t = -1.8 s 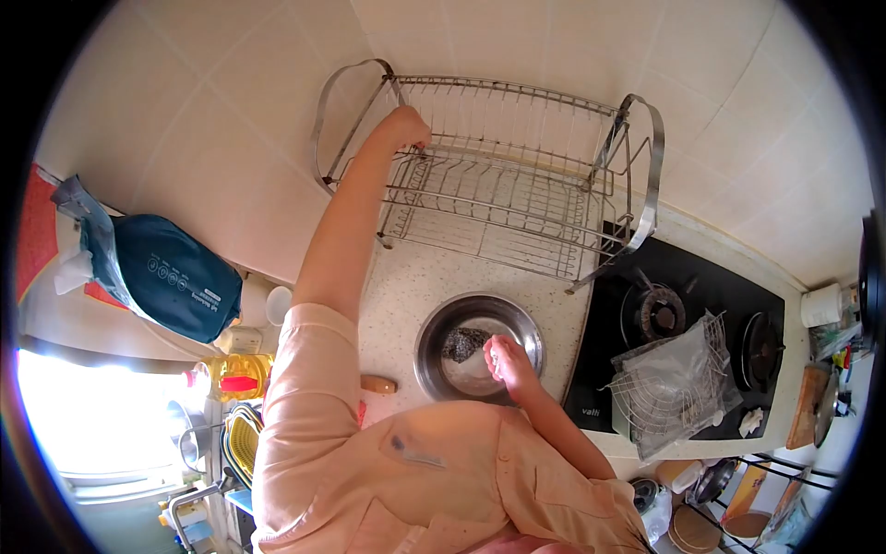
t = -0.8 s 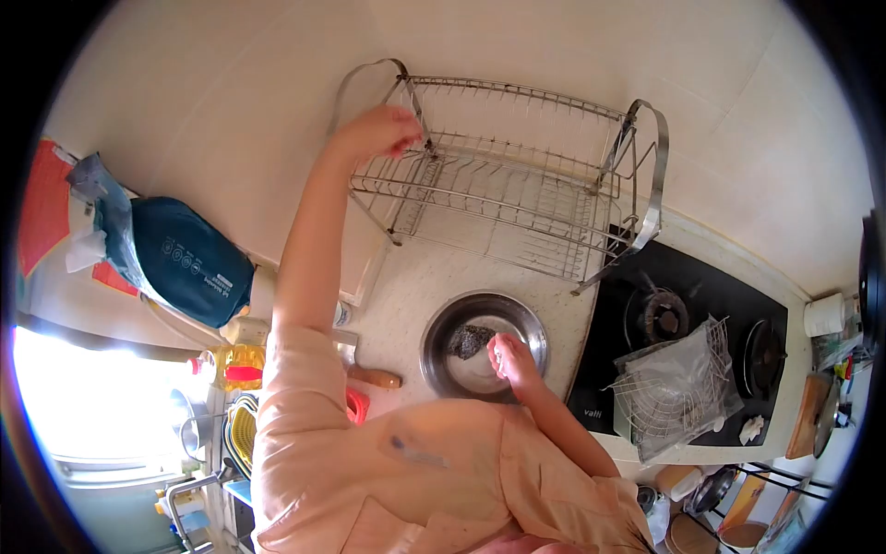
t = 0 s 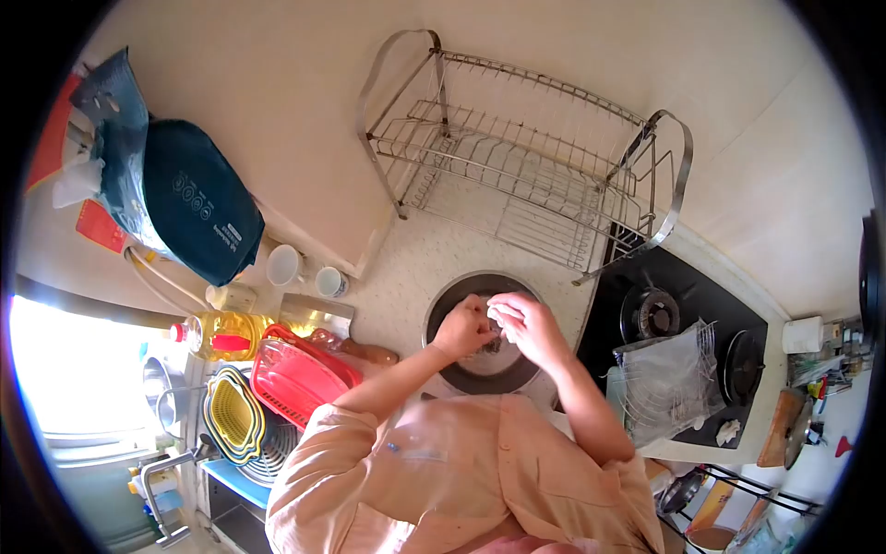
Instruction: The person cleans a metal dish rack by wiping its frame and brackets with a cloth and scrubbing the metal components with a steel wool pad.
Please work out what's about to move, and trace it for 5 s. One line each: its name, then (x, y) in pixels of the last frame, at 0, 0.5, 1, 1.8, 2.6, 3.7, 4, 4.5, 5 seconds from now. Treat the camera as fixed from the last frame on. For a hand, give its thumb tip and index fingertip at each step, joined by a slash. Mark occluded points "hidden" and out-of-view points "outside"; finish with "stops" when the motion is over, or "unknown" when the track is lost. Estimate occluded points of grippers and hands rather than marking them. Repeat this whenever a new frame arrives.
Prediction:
small white cloth: (500, 317) (480, 102) (461, 125) (486, 104) (481, 118) (472, 119) (450, 104) (444, 107) (447, 77)
left hand: (490, 338)/(483, 330) (474, 246)/(464, 227) (425, 153)/(429, 156) stops
right hand: (497, 316)/(494, 305) (469, 110)/(467, 99) (466, 128)/(459, 127) (489, 90)/(482, 87) (486, 118)/(473, 115) (474, 120)/(473, 118) (457, 106)/(461, 104) (452, 111)/(448, 107) (459, 80)/(455, 81)

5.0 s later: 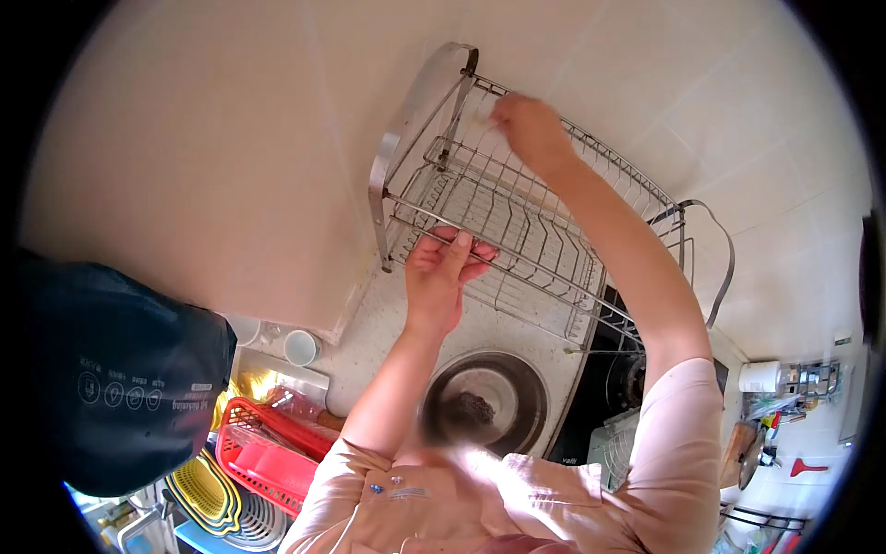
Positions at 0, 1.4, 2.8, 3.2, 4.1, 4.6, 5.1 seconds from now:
small white cloth: (487, 118) (454, 134) (431, 136) (463, 84) (391, 188) (375, 223) (469, 179)
left hand: (461, 234)/(462, 236) (461, 233)/(461, 233) (462, 232)/(458, 225) (464, 234)/(457, 234) (461, 236)/(460, 232) (461, 238)/(460, 230) (412, 262)/(403, 254)
right hand: (502, 126)/(497, 125) (465, 145)/(465, 136) (431, 145)/(436, 143) (460, 96)/(456, 83) (412, 189)/(405, 186) (395, 218)/(393, 208) (473, 181)/(485, 158)

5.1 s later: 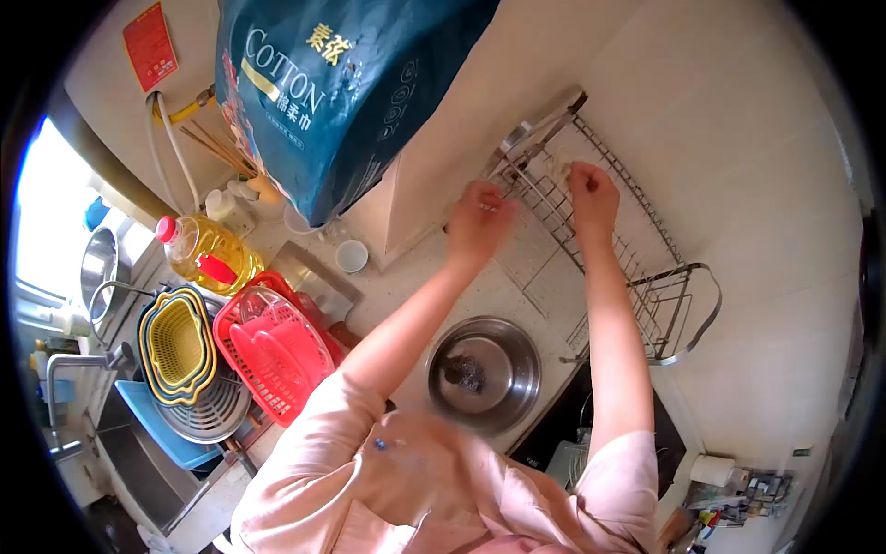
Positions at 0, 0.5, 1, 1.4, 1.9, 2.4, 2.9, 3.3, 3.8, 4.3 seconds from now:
small white cloth: (562, 172) (521, 144) (518, 137) (540, 118) (596, 101) (555, 120) (520, 136) (505, 155) (498, 161) (490, 167)
left hand: (509, 204)/(503, 198) (508, 157)/(515, 139) (504, 165)/(519, 149) (520, 143)/(526, 130) (590, 91)/(591, 86) (533, 140)/(542, 129) (512, 162)/(511, 155) (494, 169)/(491, 155) (491, 184)/(495, 167) (485, 174)/(493, 162)
right hand: (566, 173)/(576, 164) (583, 263)/(591, 239) (580, 258)/(589, 237) (586, 261)/(594, 239) (591, 268)/(598, 248) (590, 268)/(599, 247) (586, 271)/(594, 250) (582, 266)/(593, 244) (579, 264)/(588, 237) (578, 265)/(587, 239)

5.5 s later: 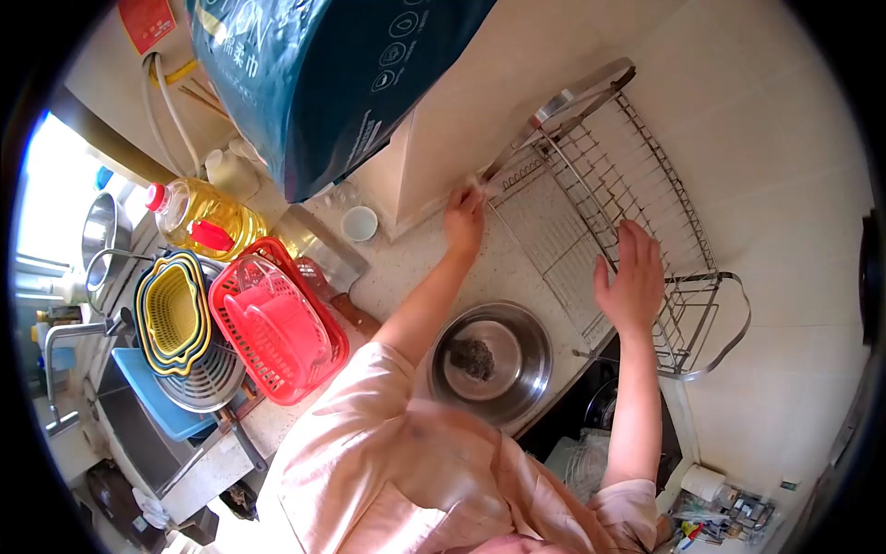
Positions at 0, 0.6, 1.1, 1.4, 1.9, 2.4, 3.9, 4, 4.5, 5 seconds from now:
small white cloth: (480, 187) (481, 172) (516, 240) (543, 223) (547, 208) (526, 180) (574, 155) (566, 147) (536, 155) (533, 154)
left hand: (481, 199)/(481, 191) (481, 181)/(482, 173) (509, 247)/(507, 241) (494, 222)/(489, 203) (489, 192)/(483, 184) stops
right hand: (608, 259)/(622, 231) (608, 258)/(623, 227) (543, 276)/(557, 252) (541, 228)/(544, 230) (546, 207)/(545, 205) (527, 181)/(529, 180) (573, 163)/(575, 163) (566, 151)/(568, 151) (532, 155)/(532, 156) (535, 149)/(534, 147)

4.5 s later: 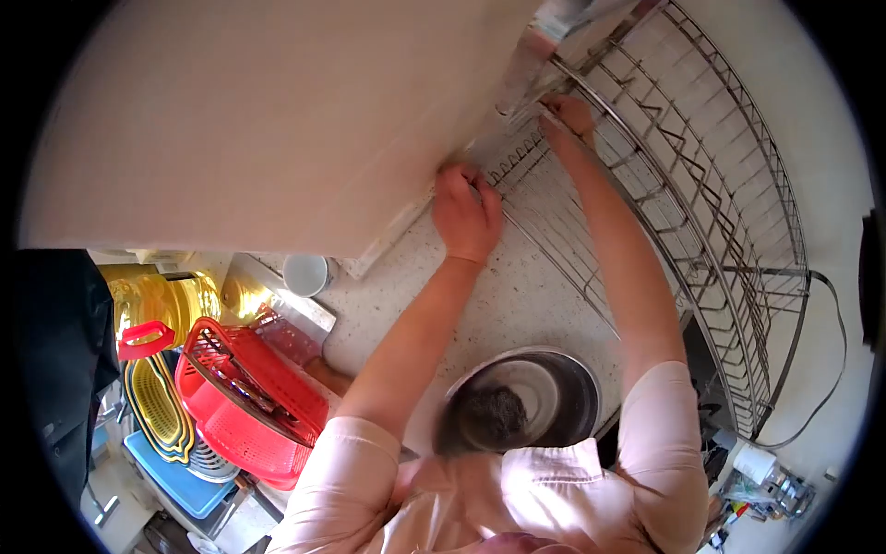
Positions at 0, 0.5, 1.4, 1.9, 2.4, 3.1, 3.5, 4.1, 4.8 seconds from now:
small white cloth: (550, 108) (545, 106) (608, 105) (500, 168) (530, 147) (553, 139) (571, 167) (583, 165) (605, 223)
right hand: (543, 109)/(544, 111) (547, 99)/(544, 96) (599, 110)/(600, 106) (520, 159)/(522, 157) (531, 149)/(533, 141) (555, 149)/(558, 143) (580, 167)/(574, 165) (599, 146)/(596, 146) (614, 221)/(619, 215)

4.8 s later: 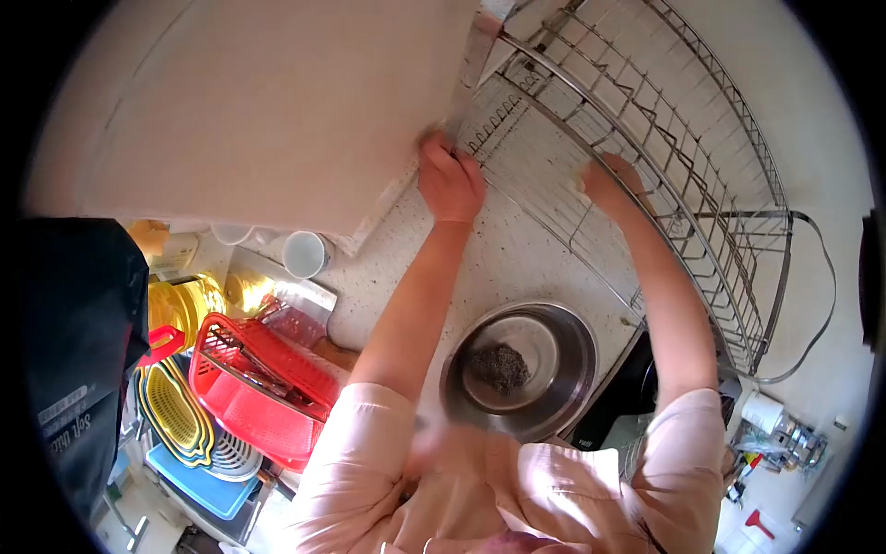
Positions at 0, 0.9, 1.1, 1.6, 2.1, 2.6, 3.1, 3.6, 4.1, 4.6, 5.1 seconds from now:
small white cloth: (583, 180) (561, 176) (560, 176) (534, 168) (497, 152) (548, 189) (594, 227) (631, 274) (645, 275) (665, 231) (690, 235)
left hand: (461, 153)/(443, 136) (462, 151)/(442, 132) (463, 152)/(442, 133) (463, 155)/(442, 136) (463, 155)/(442, 135) (460, 153)/(439, 136) (462, 152)/(437, 136) (486, 171)/(452, 147) (637, 291)/(645, 282) (664, 236)/(659, 228) (697, 233)/(686, 234)
right hand: (591, 177)/(596, 171) (565, 170)/(562, 166) (563, 172)/(563, 170) (537, 166)/(532, 161) (509, 158)/(506, 155) (549, 198)/(549, 192) (595, 228)/(595, 229) (639, 280)/(641, 269) (666, 359)/(679, 357) (655, 331)/(660, 332) (656, 332)/(662, 334)

